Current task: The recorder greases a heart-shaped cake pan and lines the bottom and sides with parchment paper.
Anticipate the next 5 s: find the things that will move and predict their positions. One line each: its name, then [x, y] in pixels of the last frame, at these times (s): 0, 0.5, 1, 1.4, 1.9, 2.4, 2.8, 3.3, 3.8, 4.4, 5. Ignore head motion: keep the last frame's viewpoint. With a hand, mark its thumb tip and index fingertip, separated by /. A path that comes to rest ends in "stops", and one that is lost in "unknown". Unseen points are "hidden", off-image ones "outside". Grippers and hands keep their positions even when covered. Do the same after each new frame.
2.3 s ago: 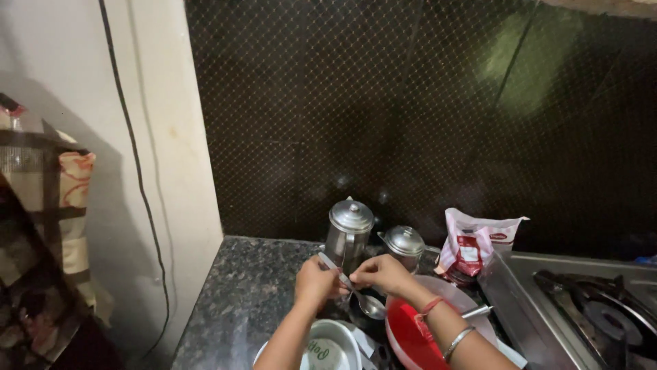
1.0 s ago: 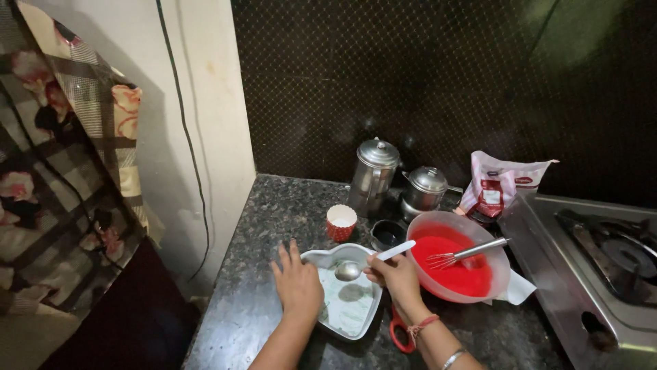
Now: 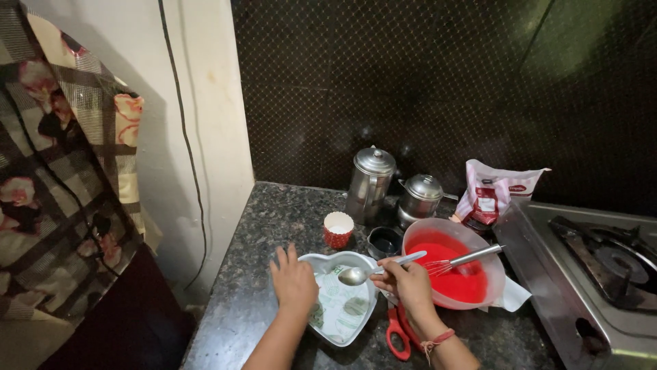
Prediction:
green-printed parchment paper cutout: [338, 305] [304, 249] [271, 237] [260, 241] [262, 247] [249, 254] [247, 253] [250, 251] [251, 250] [253, 249] [257, 250]
steel spoon: [380, 268] [391, 260] [360, 272] [353, 272] [352, 274] [341, 276] [335, 278] [350, 288] [372, 293] [398, 271] [394, 252]
left hand: [304, 276]/[298, 267] [278, 235]/[270, 240] [265, 243]/[270, 241] [264, 241]/[280, 232] [268, 240]/[286, 232] [268, 245]/[279, 239] [266, 245]/[278, 239] [269, 244]/[280, 239] [267, 244]/[280, 238] [263, 245]/[281, 239] [269, 245]/[284, 240]
right hand: [390, 260]/[381, 264] [403, 250]/[391, 255] [378, 265]/[365, 268] [365, 265]/[354, 269] [364, 268]/[354, 269] [351, 271]/[342, 271] [346, 272]/[338, 272] [362, 278]/[354, 282] [380, 280]/[374, 286] [406, 261]/[399, 269] [400, 246]/[394, 246]

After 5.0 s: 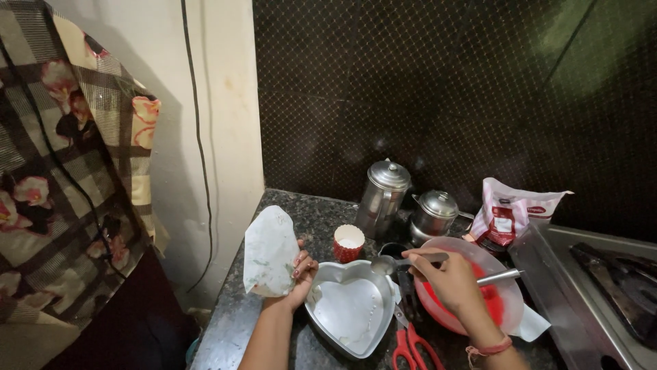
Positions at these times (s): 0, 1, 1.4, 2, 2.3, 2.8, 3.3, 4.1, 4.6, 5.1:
green-printed parchment paper cutout: [271, 252] [271, 252] [272, 252] [271, 251] [271, 249] [272, 252] [283, 247] [347, 243] [354, 245] [354, 241]
steel spoon: [407, 262] [392, 263] [387, 272] [387, 271] [385, 271] [386, 273] [396, 275] hidden hidden hidden
left hand: [283, 249]/[298, 244] [284, 248]/[300, 244] [285, 249]/[301, 244] [284, 247]/[300, 244] [285, 247]/[300, 244] [286, 249]/[300, 246] [295, 244]/[308, 245] [315, 243]/[315, 248] [324, 247]/[321, 248] [325, 245]/[322, 246]
right hand: [413, 257]/[407, 256] [400, 265]/[392, 256] [392, 274]/[384, 266] [390, 274]/[381, 267] [390, 273]/[381, 268] [393, 274]/[383, 267] [407, 268]/[400, 267] [416, 262]/[405, 262] [404, 266]/[398, 269] [397, 279]/[402, 268]

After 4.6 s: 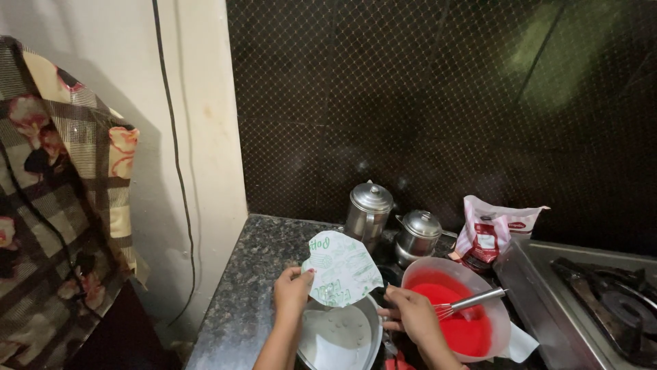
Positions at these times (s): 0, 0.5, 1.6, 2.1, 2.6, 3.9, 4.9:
heart-shaped metal cake pan: [339, 331] [339, 331] [339, 331] [339, 331] [349, 357] [348, 364] [344, 367]
green-printed parchment paper cutout: [341, 268] [340, 265] [334, 256] stops
left hand: [311, 272]/[308, 272] [312, 270]/[309, 271] [309, 260]/[303, 259] [298, 292]/[296, 293] [312, 311]/[313, 310] [313, 309]/[313, 308] [301, 322]/[304, 318]
right hand: [393, 286]/[388, 290] [386, 301]/[391, 289] [349, 309]/[353, 283] outside/[329, 364] outside/[307, 369] outside/[309, 358] outside/[341, 349]

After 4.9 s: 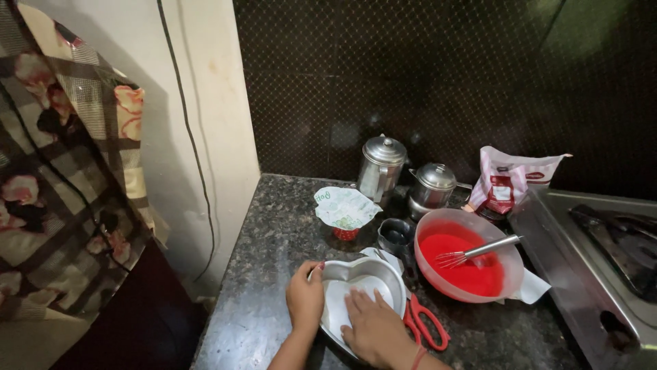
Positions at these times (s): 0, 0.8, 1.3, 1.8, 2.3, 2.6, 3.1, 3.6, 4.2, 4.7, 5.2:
heart-shaped metal cake pan: [359, 305] [362, 307] [359, 307] [363, 304] [365, 302] [364, 300] [361, 299] [360, 297] [356, 287] [361, 290] [363, 290]
left hand: [318, 267]/[320, 265] [319, 267]/[320, 269] [319, 267]/[320, 269] [319, 265]/[320, 266] [333, 257]/[333, 256] [338, 256]/[336, 254] [335, 254]/[334, 254] [329, 254]/[327, 253] [334, 253]/[340, 230] [345, 259]/[352, 233] [345, 261]/[352, 237]
right hand: [346, 327]/[356, 291] [344, 332]/[370, 318] [359, 329]/[362, 313] [344, 332]/[333, 323] [374, 360]/[352, 358] [348, 345]/[332, 325] [362, 344]/[359, 353] [374, 356]/[360, 355] [366, 342]/[363, 322] [362, 322]/[360, 285] [353, 329]/[343, 295]

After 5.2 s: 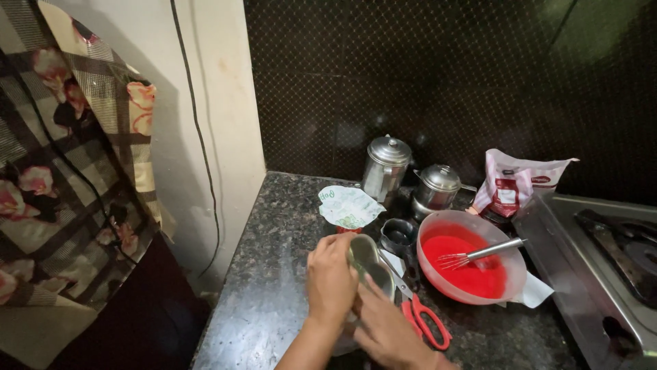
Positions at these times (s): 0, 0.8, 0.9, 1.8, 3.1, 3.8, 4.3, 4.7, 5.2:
heart-shaped metal cake pan: [361, 289] [364, 284] [362, 283] [363, 273] [357, 271] [358, 276] [345, 291] [357, 301] [349, 274]
left hand: [344, 259]/[352, 236] [349, 261]/[356, 231] [347, 259]/[355, 230] [341, 257]/[340, 229] [337, 254]/[337, 222] [334, 250]/[340, 222] [318, 255]/[323, 247] [335, 265]/[342, 259] [346, 238]/[350, 222]
right hand: [350, 327]/[341, 293] [353, 360]/[347, 335] [358, 356]/[349, 336] [360, 336]/[358, 330] [351, 334]/[348, 329] [352, 346]/[346, 334] [339, 310]/[357, 284] [332, 322]/[341, 281] [347, 339]/[329, 315]

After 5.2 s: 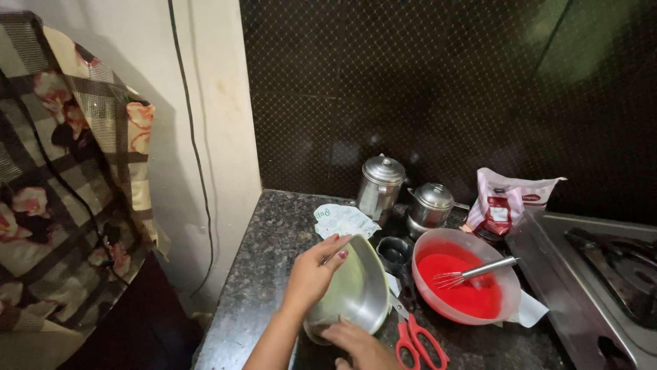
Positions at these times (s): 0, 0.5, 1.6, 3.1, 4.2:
heart-shaped metal cake pan: [348, 291] [349, 290] [351, 276] stops
left hand: [345, 255]/[348, 239] [347, 255]/[349, 234] [316, 246]/[310, 229] [351, 255]/[344, 232] [348, 248]/[343, 224]
right hand: [346, 358]/[328, 334] [346, 357]/[339, 319] [358, 342]/[347, 311] [341, 346]/[332, 326] [342, 343]/[345, 311]

